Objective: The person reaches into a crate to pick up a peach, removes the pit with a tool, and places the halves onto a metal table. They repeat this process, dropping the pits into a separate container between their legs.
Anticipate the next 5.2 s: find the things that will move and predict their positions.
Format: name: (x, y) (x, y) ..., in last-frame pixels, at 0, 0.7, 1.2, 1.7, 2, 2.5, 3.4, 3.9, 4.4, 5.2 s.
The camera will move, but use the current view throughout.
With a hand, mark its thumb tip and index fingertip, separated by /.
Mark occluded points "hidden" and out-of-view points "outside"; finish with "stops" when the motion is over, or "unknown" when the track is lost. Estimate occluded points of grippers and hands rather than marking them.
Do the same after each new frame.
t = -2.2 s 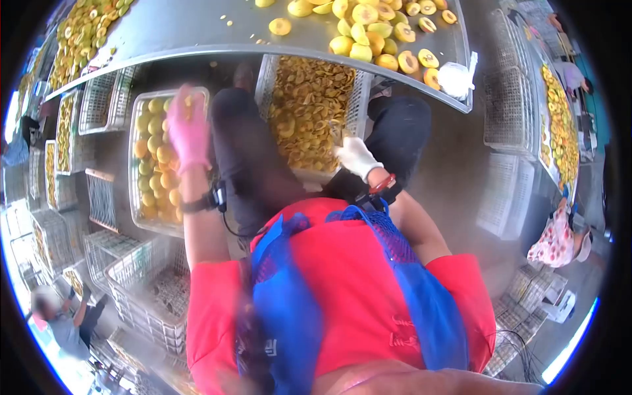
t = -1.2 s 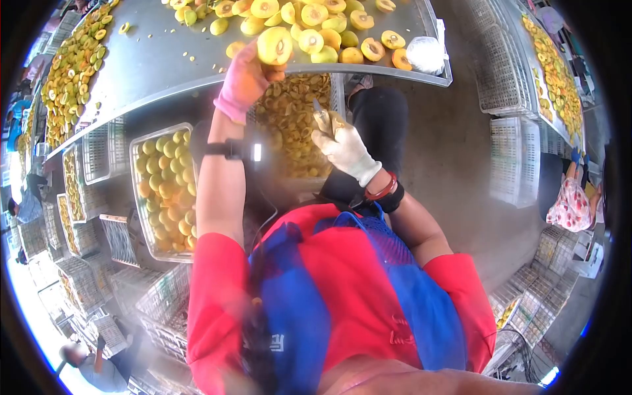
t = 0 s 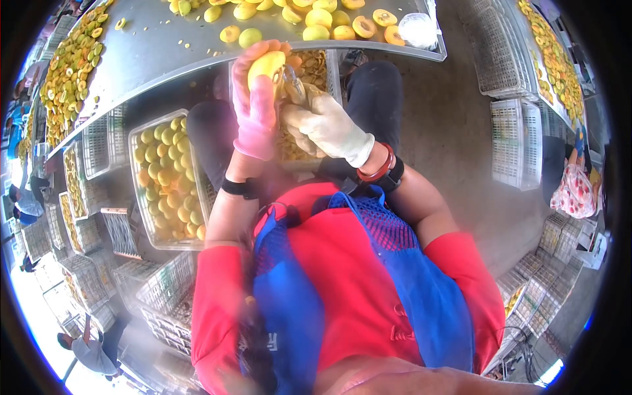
metal pitting tool: (293, 86) (293, 89) (284, 106) (288, 127) (286, 118) (305, 128) (302, 131) (310, 126) (313, 116) (299, 90)
yellow peach half: (267, 69) (270, 74) (272, 80) (283, 101) (268, 84) hidden hidden hidden hidden hidden
left hand: (262, 80)/(262, 46) (278, 79)/(265, 49) (248, 74)/(270, 62) (263, 91)/(288, 80) (223, 67)/(265, 66) (160, 197)/(162, 197) (200, 226)/(188, 227) (199, 196)/(184, 194) (162, 137)/(150, 136) (239, 28)/(238, 26)
right hand: (286, 115)/(280, 107) (285, 113)/(283, 97) (282, 126)/(278, 106) (283, 145)/(282, 139) (285, 144)/(287, 139) (299, 137)/(300, 133) (295, 139)/(297, 135) (303, 133)/(305, 130) (306, 126)/(307, 118) (297, 107)/(299, 92)

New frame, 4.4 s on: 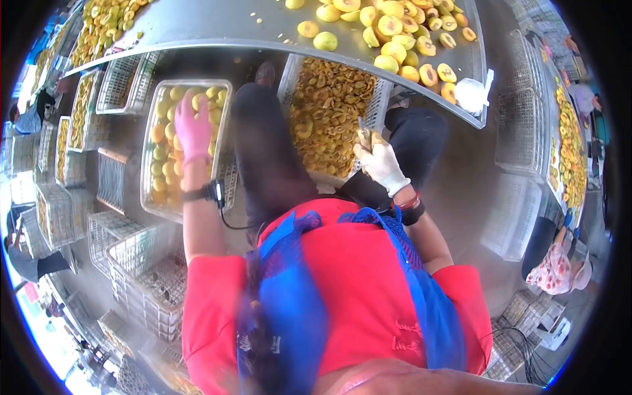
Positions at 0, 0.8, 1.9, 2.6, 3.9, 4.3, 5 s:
metal pitting tool: (365, 139) (372, 114) (358, 138) (357, 134) (377, 118) (369, 103) (389, 105)
yellow-orange peach half: (308, 29) (328, 34) (353, 97) (196, 157) hidden hidden hidden
yellow-green peach half: (325, 41) (325, 41) (325, 41) (325, 41) (342, 37) (342, 77) (366, 84)
left hand: (209, 100)/(194, 94) (339, 31)/(334, 28) (336, 80)/(358, 89) (209, 160)/(199, 153) (342, 27)/(352, 27) (332, 49)/(358, 59) (372, 89)/(375, 61)
right hand: (357, 146)/(359, 139) (365, 128)/(372, 115) (358, 160)/(352, 157) (348, 150)/(348, 146) (369, 129)/(374, 121) (361, 120)/(370, 107) (373, 119)/(376, 109)

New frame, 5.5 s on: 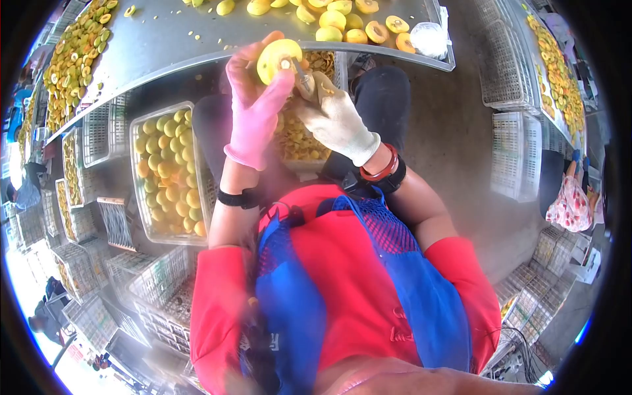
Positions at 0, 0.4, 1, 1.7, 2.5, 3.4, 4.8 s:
metal pitting tool: (305, 82) (299, 87) (294, 102) (300, 108) (297, 113) (315, 109) (309, 83)
yellow-green peach half: (279, 61) (280, 63) (286, 76) (242, 81) hidden hidden hidden
left hand: (278, 68)/(263, 44) (273, 76)/(273, 43) (269, 68)/(285, 54) (215, 74)/(236, 62) (203, 212)/(188, 216) (246, 9)/outside (270, 42)/(276, 36)
right hand: (297, 104)/(301, 90) (291, 109)/(283, 98) (290, 125)/(297, 128) (293, 131)/(294, 125) (293, 128)/(293, 123) (319, 124)/(319, 94) (301, 102)/(305, 89)

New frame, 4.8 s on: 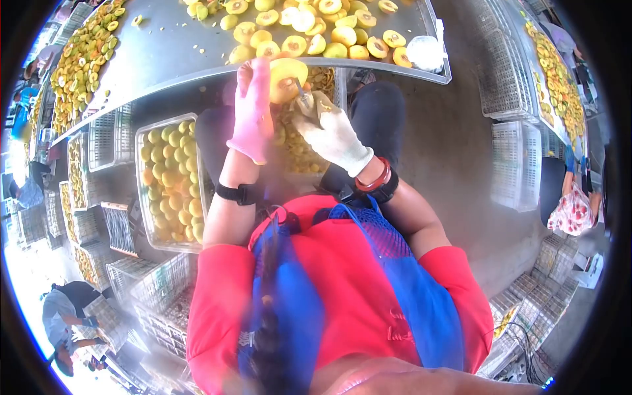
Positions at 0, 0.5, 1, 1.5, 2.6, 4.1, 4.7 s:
metal pitting tool: (305, 101) (311, 106) (308, 108) (294, 123) (283, 150) (298, 133) (309, 129)
yellow peach half: (286, 79) (293, 83) (288, 84) (279, 97) (252, 121) hidden hidden
yellow-orange peach half: hidden hidden hidden hidden hidden (240, 29) (159, 45)
left hand: (267, 62)/(273, 56) (268, 73)/(285, 57) (274, 88)/(280, 64) (241, 77)/(282, 73) (213, 95)/(253, 103) (218, 39)/(200, 35) (161, 34)/(152, 37)
right hand: (298, 119)/(302, 107) (300, 122)/(303, 106) (301, 128)/(294, 111) (290, 134)/(287, 120) (280, 173)/(282, 167) (301, 146)/(301, 135) (307, 140)/(313, 123)

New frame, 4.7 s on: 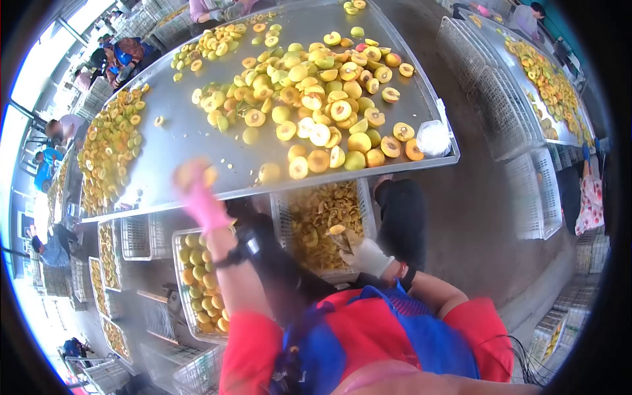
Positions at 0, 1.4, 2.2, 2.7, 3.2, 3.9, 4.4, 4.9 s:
metal pitting tool: (342, 241) (346, 224) (327, 242) (343, 228) (322, 247) (324, 248) (330, 243) (332, 243)
yellow-orange peach half: (195, 176) (286, 235) (290, 242) (301, 246) (301, 240) (309, 238) (308, 234) (295, 230)
left hand: (196, 167)/(186, 166) (263, 230)/(288, 222) (261, 237)/(287, 226) (273, 242)/(300, 227) (281, 243)/(297, 227) (294, 245)/(300, 227) (286, 247)/(299, 217) (296, 237)/(282, 215)
right hand: (341, 252)/(344, 234) (344, 238)/(345, 207) (327, 257)/(327, 240) (331, 240)/(333, 227) (322, 259)/(326, 245) (326, 264)/(325, 249) (323, 262)/(325, 249) (325, 258)/(330, 244)

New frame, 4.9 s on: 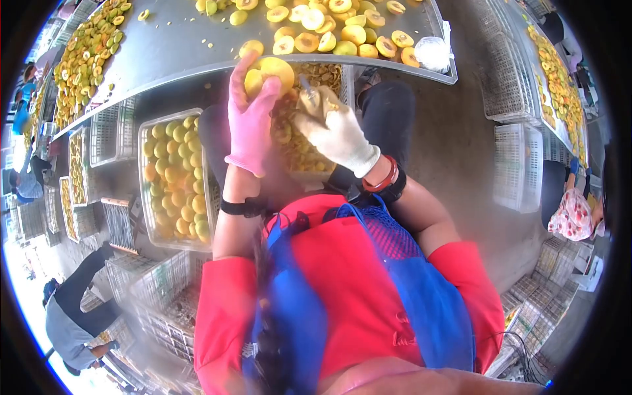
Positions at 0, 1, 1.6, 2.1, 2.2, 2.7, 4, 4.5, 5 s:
metal pitting tool: (310, 98) (307, 100) (298, 104) (294, 118) (294, 119) (298, 130) (320, 139) (322, 133) (327, 116)
yellow-orange peach half: (270, 79) (283, 83) (279, 85) (277, 99) (277, 100) (282, 109) hidden hidden hidden
left hand: (270, 77)/(258, 57) (264, 96)/(266, 58) (270, 102)/(265, 65) (234, 81)/(282, 75) (235, 87)/(282, 75) (235, 89)/(299, 90) (168, 218)/(169, 226) (170, 191)/(162, 196) (287, 47)/(273, 46)
right hand: (300, 115)/(308, 98) (292, 119)/(294, 103) (292, 128)/(282, 105) (290, 132)/(283, 121) (289, 133)/(282, 120) (296, 152)/(288, 141) (314, 148)/(318, 146) (314, 141)/(314, 137) (321, 128)/(324, 125)

